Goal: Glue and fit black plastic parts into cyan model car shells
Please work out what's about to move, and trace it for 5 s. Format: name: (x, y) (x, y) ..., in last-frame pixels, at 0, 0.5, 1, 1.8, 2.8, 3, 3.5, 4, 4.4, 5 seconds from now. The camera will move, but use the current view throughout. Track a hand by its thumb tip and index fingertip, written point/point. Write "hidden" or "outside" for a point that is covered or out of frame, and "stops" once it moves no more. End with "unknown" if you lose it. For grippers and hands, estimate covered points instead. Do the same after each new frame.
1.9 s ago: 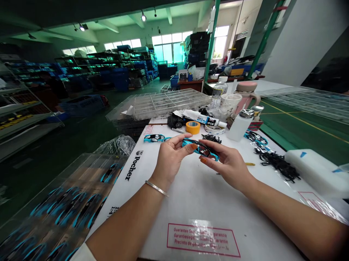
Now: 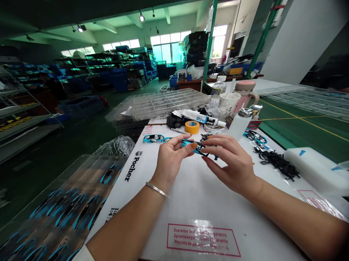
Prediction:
cyan model car shell: (198, 148) (198, 148) (199, 147) (191, 142) (201, 146) (201, 146) (201, 149) stops
left hand: (197, 142)/(192, 135) (197, 142)/(192, 135) (196, 141)/(191, 134) (191, 141)/(181, 128) (198, 151)/(194, 135) (196, 152)/(193, 139) (198, 155)/(200, 145) (197, 155)/(199, 144) (199, 156)/(201, 145) (201, 156)/(198, 139)
right hand: (206, 156)/(203, 151) (209, 155)/(210, 154) (238, 138)/(232, 144) (221, 145)/(215, 145) (210, 152)/(210, 155) (215, 150)/(211, 152) (226, 139)/(219, 139) (223, 142)/(219, 142) (226, 137)/(220, 138) (223, 138)/(224, 136)

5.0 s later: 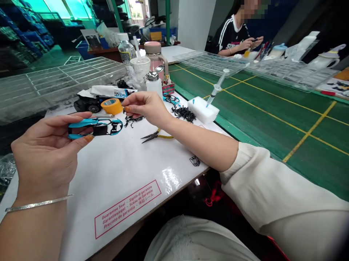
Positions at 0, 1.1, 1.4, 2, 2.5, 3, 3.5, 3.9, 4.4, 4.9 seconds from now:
cyan model car shell: (96, 128) (89, 126) (89, 127) (88, 130) (90, 130) (91, 130) (95, 130) (94, 128) (95, 127) (91, 124)
small black plastic part: (123, 108) (104, 112) (102, 114) (105, 119) (107, 119) (104, 121) hidden hidden hidden hidden
left hand: (97, 135)/(82, 116) (92, 135)/(79, 126) (97, 136)/(84, 127) (97, 137)/(89, 129) (96, 136)/(87, 131) (96, 138)/(82, 130) (100, 138)/(84, 127) (97, 136)/(82, 125) (95, 136)/(78, 125) (85, 133)/(63, 118)
right hand: (124, 107)/(123, 105) (104, 113)/(108, 114) (102, 116)/(106, 116) (103, 118)/(108, 117) (104, 118)/(108, 114) (106, 118)/(106, 119) (112, 115)/(103, 112) (125, 120)/(106, 126) (115, 81)/(131, 106) (113, 101)/(114, 101)

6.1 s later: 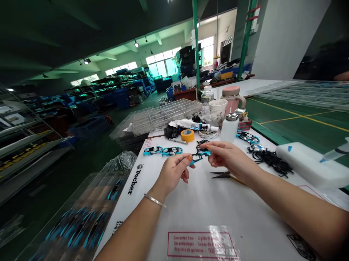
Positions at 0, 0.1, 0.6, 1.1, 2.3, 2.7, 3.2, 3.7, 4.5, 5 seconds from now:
left hand: (193, 156)/(196, 159) (191, 154)/(194, 164) (191, 155)/(195, 170) (194, 158)/(199, 162) (193, 160)/(194, 150) (193, 161)/(193, 148) (193, 162)/(193, 147) (193, 165)/(191, 145) stops
right hand: (205, 146)/(201, 147) (205, 145)/(203, 144) (203, 159)/(197, 161) (204, 159)/(199, 162) (203, 161)/(195, 163) (204, 161)/(197, 164) (204, 161)/(197, 166) (206, 164)/(197, 168) (204, 163)/(197, 167) (203, 163)/(196, 165)

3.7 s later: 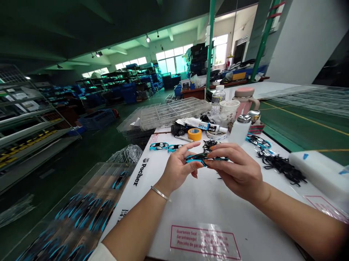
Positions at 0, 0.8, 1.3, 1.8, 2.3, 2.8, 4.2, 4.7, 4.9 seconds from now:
cyan model car shell: (205, 158) (205, 158) (205, 158) (203, 158) (202, 156) (201, 156) (200, 153) (197, 154) (198, 156)
left hand: (204, 162)/(201, 143) (204, 161)/(200, 143) (203, 161)/(200, 143) (202, 159)/(200, 145) (201, 157)/(199, 145) (201, 155)/(198, 144) (197, 152)/(194, 143) stops
right hand: (217, 162)/(207, 165) (215, 162)/(208, 165) (214, 162)/(207, 163) (213, 162)/(207, 157) (218, 159)/(210, 162) (216, 159)/(209, 159) (211, 160)/(206, 158) (211, 160)/(203, 159) (213, 160)/(205, 161)

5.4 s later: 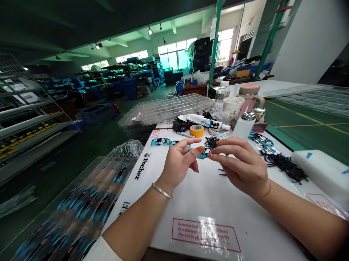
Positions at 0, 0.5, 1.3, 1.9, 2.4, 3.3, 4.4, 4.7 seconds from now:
right hand: (221, 156)/(211, 158) (221, 155)/(209, 155) (223, 157)/(211, 159) (223, 156)/(210, 159) (223, 156)/(210, 159) (224, 157)/(212, 159) (221, 158)/(209, 158) (226, 150)/(224, 144)

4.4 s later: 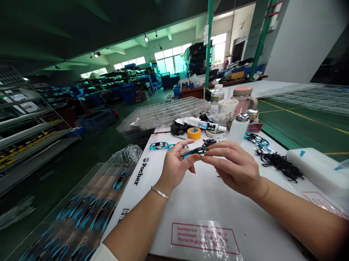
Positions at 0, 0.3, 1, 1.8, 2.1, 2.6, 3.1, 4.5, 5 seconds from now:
cyan model car shell: (198, 152) (200, 150) (198, 147) (172, 133) (168, 132) (171, 132) (172, 132) (176, 134) (180, 136)
white wiping cloth: (185, 120) (185, 120) (185, 120) (185, 120) (186, 119) (210, 86) (253, 111) (254, 129) (199, 156)
left hand: (199, 153)/(194, 141) (196, 150)/(193, 140) (189, 144)/(189, 139) (172, 136)/(171, 136) (168, 134)/(170, 134) (171, 135)/(172, 134) (170, 134)/(176, 134) (173, 136)/(175, 135) (178, 138)/(178, 136)
right hand: (215, 160)/(204, 161) (220, 152)/(216, 147) (226, 147)/(222, 147) (193, 116)/(196, 115) (191, 114)/(196, 116) (230, 50)/(221, 68) (249, 97)/(255, 94) (249, 115)/(243, 117) (206, 143)/(194, 139)

